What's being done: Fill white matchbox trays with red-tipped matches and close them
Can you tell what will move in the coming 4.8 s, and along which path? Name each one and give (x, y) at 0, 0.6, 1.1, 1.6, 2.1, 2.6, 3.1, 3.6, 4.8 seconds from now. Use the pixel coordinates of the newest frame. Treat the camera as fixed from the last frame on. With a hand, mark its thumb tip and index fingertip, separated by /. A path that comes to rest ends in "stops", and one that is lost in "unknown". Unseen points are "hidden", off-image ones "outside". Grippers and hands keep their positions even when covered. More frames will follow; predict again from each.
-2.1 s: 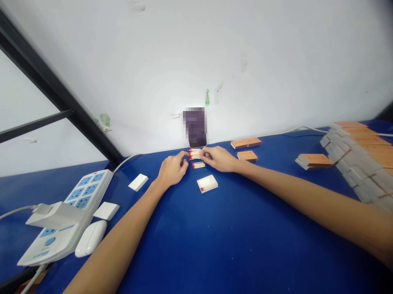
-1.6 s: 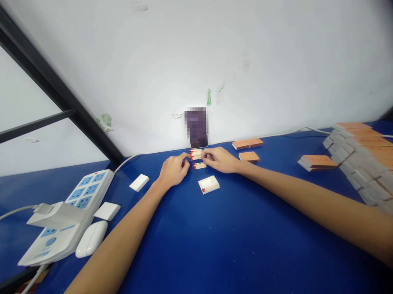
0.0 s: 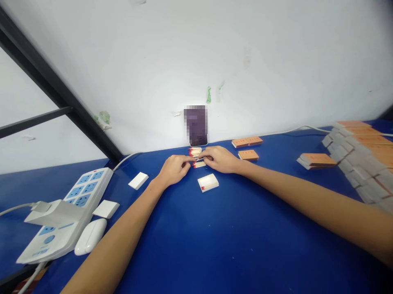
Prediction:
left hand: (188, 163)/(198, 159) (188, 164)/(198, 160) (189, 164)/(199, 161) (188, 164)/(197, 162) (188, 163)/(196, 162) (187, 163)/(195, 162) (191, 164)/(194, 163) (192, 165)/(193, 165) (197, 166)/(193, 168)
right hand: (206, 159)/(197, 159) (205, 161)/(195, 159) (205, 161)/(194, 158) (204, 160)/(200, 161) (203, 159)/(203, 161) (205, 158)/(204, 161) (206, 160)/(205, 162) (204, 160)/(204, 162) (203, 166)/(207, 166)

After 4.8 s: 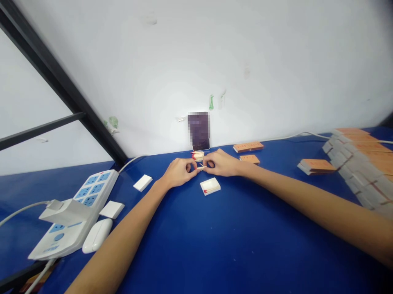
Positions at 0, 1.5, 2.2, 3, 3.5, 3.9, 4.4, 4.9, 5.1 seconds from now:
small bunch of red-tipped matches: (201, 168) (201, 169) (200, 168) (200, 167) (205, 173) (211, 184) stops
left hand: (200, 170)/(196, 172) (200, 170)/(201, 170) (198, 172)/(201, 171) (199, 169)/(198, 167) (209, 177)/(198, 183) (212, 186)/(199, 191) (205, 184)/(206, 189) (206, 184)/(210, 186) (208, 183)/(211, 181)
right hand: (206, 170)/(209, 170) (205, 168)/(205, 172) (206, 167)/(204, 170) (201, 167)/(201, 167) (208, 174)/(213, 179) (216, 183)/(218, 189) (218, 183)/(224, 186) (220, 181)/(225, 184) (220, 182)/(226, 183)

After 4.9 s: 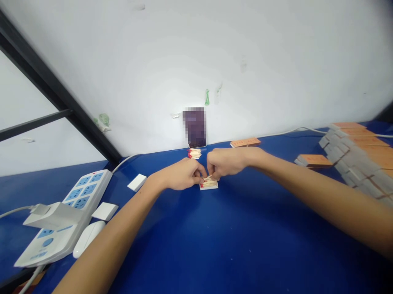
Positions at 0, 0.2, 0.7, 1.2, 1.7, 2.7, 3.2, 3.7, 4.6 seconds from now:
left hand: (202, 182)/(207, 184) (204, 182)/(208, 179) (207, 185)/(205, 179) (203, 185)/(204, 180) (202, 184)/(204, 181) (190, 170)/(197, 175) (181, 157)/(185, 158) (184, 161)/(188, 159) (189, 162)/(189, 163)
right hand: (217, 179)/(222, 182) (217, 180)/(222, 181) (220, 180)/(216, 184) (217, 181)/(211, 182) (213, 182)/(216, 183) (208, 192)/(207, 180) (211, 193)/(211, 182) (202, 160)/(204, 159) (196, 156)/(194, 148)

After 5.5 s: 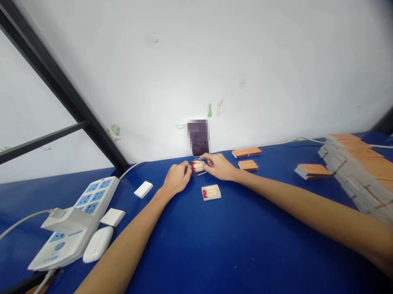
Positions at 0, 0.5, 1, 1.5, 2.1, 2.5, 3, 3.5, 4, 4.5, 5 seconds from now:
left hand: (190, 167)/(190, 173) (191, 172)/(193, 173) (192, 171)/(194, 172) (189, 175)/(192, 175) stops
right hand: (205, 165)/(200, 161) (207, 172)/(207, 174) (207, 171)/(205, 174) (207, 173)/(206, 176) (207, 171)/(202, 171) (207, 174)/(200, 174) (206, 172)/(202, 173) (207, 173)/(202, 175) (207, 172)/(201, 172) stops

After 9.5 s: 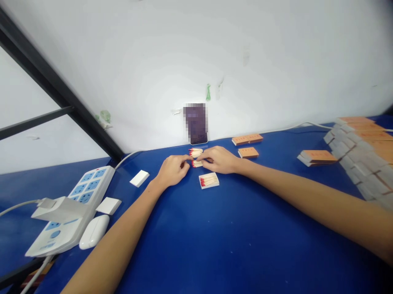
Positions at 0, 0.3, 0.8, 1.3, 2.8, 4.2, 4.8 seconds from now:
left hand: (185, 164)/(194, 160) (185, 164)/(195, 159) (186, 164)/(194, 159) (185, 164)/(194, 159) (186, 164)/(195, 158) (196, 165)/(192, 168) (196, 165)/(191, 162)
right hand: (203, 162)/(197, 163) (203, 162)/(197, 164) (202, 164)/(197, 166) (204, 163)/(196, 166) (206, 164)/(195, 166) (202, 163)/(205, 166) (203, 161)/(204, 164)

